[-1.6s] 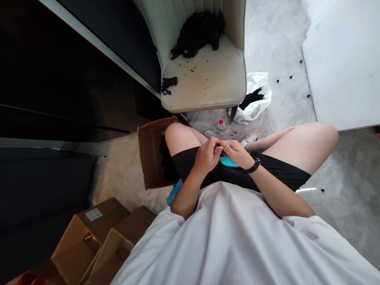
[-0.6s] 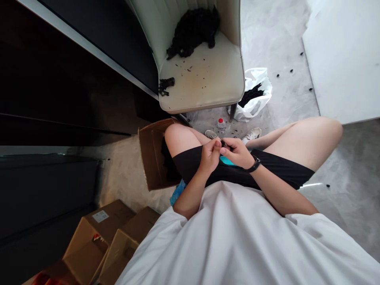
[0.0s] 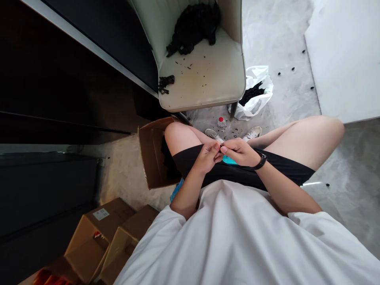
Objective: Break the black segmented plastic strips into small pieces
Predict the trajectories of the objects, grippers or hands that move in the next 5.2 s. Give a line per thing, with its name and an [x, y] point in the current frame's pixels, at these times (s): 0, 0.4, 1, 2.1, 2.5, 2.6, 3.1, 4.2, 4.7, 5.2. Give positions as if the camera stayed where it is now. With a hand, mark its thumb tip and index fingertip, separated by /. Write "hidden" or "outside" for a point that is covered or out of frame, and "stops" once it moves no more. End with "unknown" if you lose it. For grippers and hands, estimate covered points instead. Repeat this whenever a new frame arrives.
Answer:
black segmented plastic strip: [220, 150] [222, 148] [226, 152] [224, 156] [222, 171] [222, 173] [226, 197] [243, 175] [222, 155] [222, 154]
left hand: [219, 142]/[215, 154] [222, 143]/[214, 152] [226, 147]/[221, 156] [224, 155]/[217, 161] [215, 157]/[208, 170] [213, 151]/[208, 169] [198, 145]/[206, 163] [247, 124]/[247, 121] [224, 150]/[230, 151] [217, 146]/[224, 146]
right hand: [220, 151]/[230, 158] [220, 148]/[233, 156] [226, 146]/[232, 159] [222, 152]/[231, 162] [228, 170]/[239, 174] [227, 173]/[240, 176] [229, 196]/[242, 193] [231, 181]/[246, 179] [224, 157]/[231, 165] [226, 149]/[225, 147]

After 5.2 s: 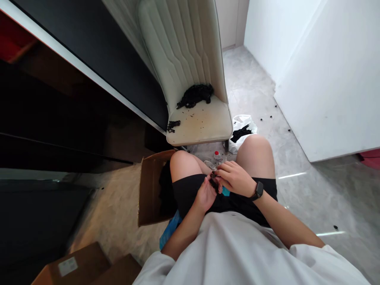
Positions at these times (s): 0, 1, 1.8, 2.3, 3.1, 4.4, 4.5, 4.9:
black segmented plastic strip: [214, 182] [202, 118] [214, 115] [224, 120] [205, 112] [204, 109] [204, 108] [205, 105]
left hand: [209, 174]/[216, 175] [201, 105]/[203, 112] [217, 111]/[217, 118] [227, 119]/[228, 124] [198, 98]/[207, 101] [206, 104]/[203, 116] [205, 103]/[202, 116] [204, 99]/[204, 113]
right hand: [216, 177]/[216, 176] [236, 124]/[236, 122] [223, 99]/[223, 99] [186, 93]/[189, 95] [209, 101]/[208, 104] [203, 101]/[209, 111] [203, 100]/[210, 111] [207, 94]/[212, 106]

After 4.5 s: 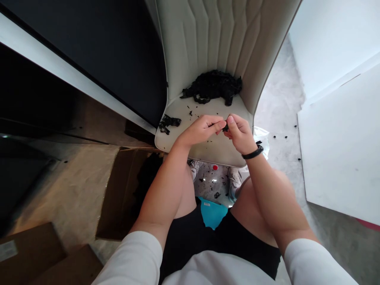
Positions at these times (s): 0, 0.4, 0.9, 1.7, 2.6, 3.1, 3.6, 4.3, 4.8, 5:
black segmented plastic strip: [225, 127] [229, 123] [228, 125] [222, 126] [218, 123] [219, 128] [210, 121] [224, 129] [227, 129] [230, 128]
left hand: [232, 124]/[217, 136] [232, 116]/[221, 132] [233, 130]/[220, 137] [222, 129]/[221, 134] [228, 125]/[223, 126] [229, 131]/[220, 135] [225, 118]/[219, 122] [231, 117]/[233, 116] [237, 125]/[226, 135] [237, 124]/[222, 133]
right hand: [230, 116]/[232, 130] [242, 109]/[238, 124] [242, 109]/[236, 123] [234, 114]/[232, 129] [226, 119]/[226, 121] [238, 115]/[238, 119] [323, 110]/[322, 91] [228, 119]/[229, 134] [235, 117]/[232, 131] [238, 116]/[237, 131]

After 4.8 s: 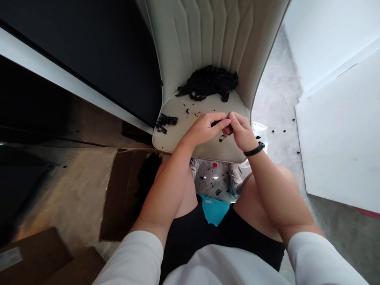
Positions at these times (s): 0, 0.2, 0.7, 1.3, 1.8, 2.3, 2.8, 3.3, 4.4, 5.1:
black segmented plastic strip: [224, 125] [227, 124] [228, 121] [226, 124] [222, 123] [227, 125] [210, 125] [216, 126] [227, 124] [224, 126]
left hand: [234, 120]/[223, 132] [233, 120]/[219, 130] [231, 114]/[218, 127] [231, 124]/[218, 132] [224, 117]/[213, 127] [223, 131]/[210, 135] [219, 123]/[217, 127] [219, 130]/[225, 105] [226, 116]/[216, 130] [230, 123]/[218, 132]
right hand: [232, 113]/[229, 127] [235, 111]/[234, 127] [233, 110]/[234, 124] [231, 121]/[226, 126] [237, 114]/[232, 125] [243, 103]/[236, 118] [279, 96]/[268, 98] [284, 96]/[267, 101] [240, 112]/[235, 132] [226, 117]/[226, 128]

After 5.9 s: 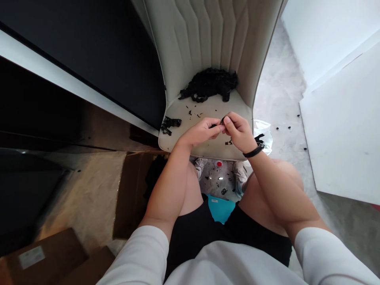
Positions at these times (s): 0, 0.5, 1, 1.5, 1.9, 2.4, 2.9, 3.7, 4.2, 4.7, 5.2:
black segmented plastic strip: [222, 122] [219, 121] [219, 120] [221, 122] [225, 127] [215, 124] [216, 122] [219, 125] [220, 123] [226, 123] [221, 122]
left hand: [231, 127]/[221, 135] [222, 122]/[217, 131] [222, 123]/[214, 127] [226, 126]/[216, 132] [226, 127]/[218, 136] [225, 124]/[221, 125] [218, 123]/[221, 108] [225, 126]/[225, 120] [231, 120]/[217, 130] [220, 115]/[217, 128] [228, 119]/[222, 121]
right hand: [225, 116]/[226, 128] [218, 119]/[217, 119] [218, 121]/[221, 121] [224, 116]/[222, 118] [225, 116]/[227, 120] [271, 95]/[268, 96] [313, 94]/[300, 97] [223, 118]/[229, 132] [224, 115]/[227, 130] [243, 107]/[237, 125] [229, 114]/[232, 128]

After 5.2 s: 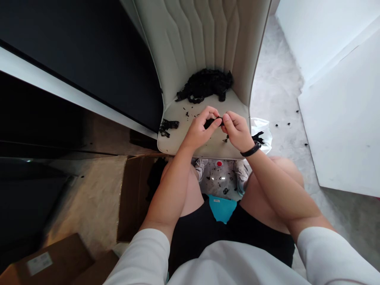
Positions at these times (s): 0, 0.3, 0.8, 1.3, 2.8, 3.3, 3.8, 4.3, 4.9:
black segmented plastic strip: [216, 122] [217, 121] [212, 128] [222, 124] [213, 128] [216, 128] [217, 133] [224, 132] [215, 119]
left hand: [223, 118]/[218, 121] [216, 109]/[215, 121] [221, 116]/[211, 130] [223, 123]/[218, 133] [219, 117]/[205, 133] [218, 119]/[203, 136] [217, 130]/[204, 141] [220, 127]/[213, 138] [211, 126]/[217, 112]
right hand: [223, 114]/[228, 128] [218, 119]/[224, 129] [213, 134]/[215, 135] [221, 122]/[229, 128] [217, 129]/[211, 125] [215, 128]/[216, 126] [216, 132]/[218, 130] [236, 116]/[228, 115] [294, 97]/[289, 96]

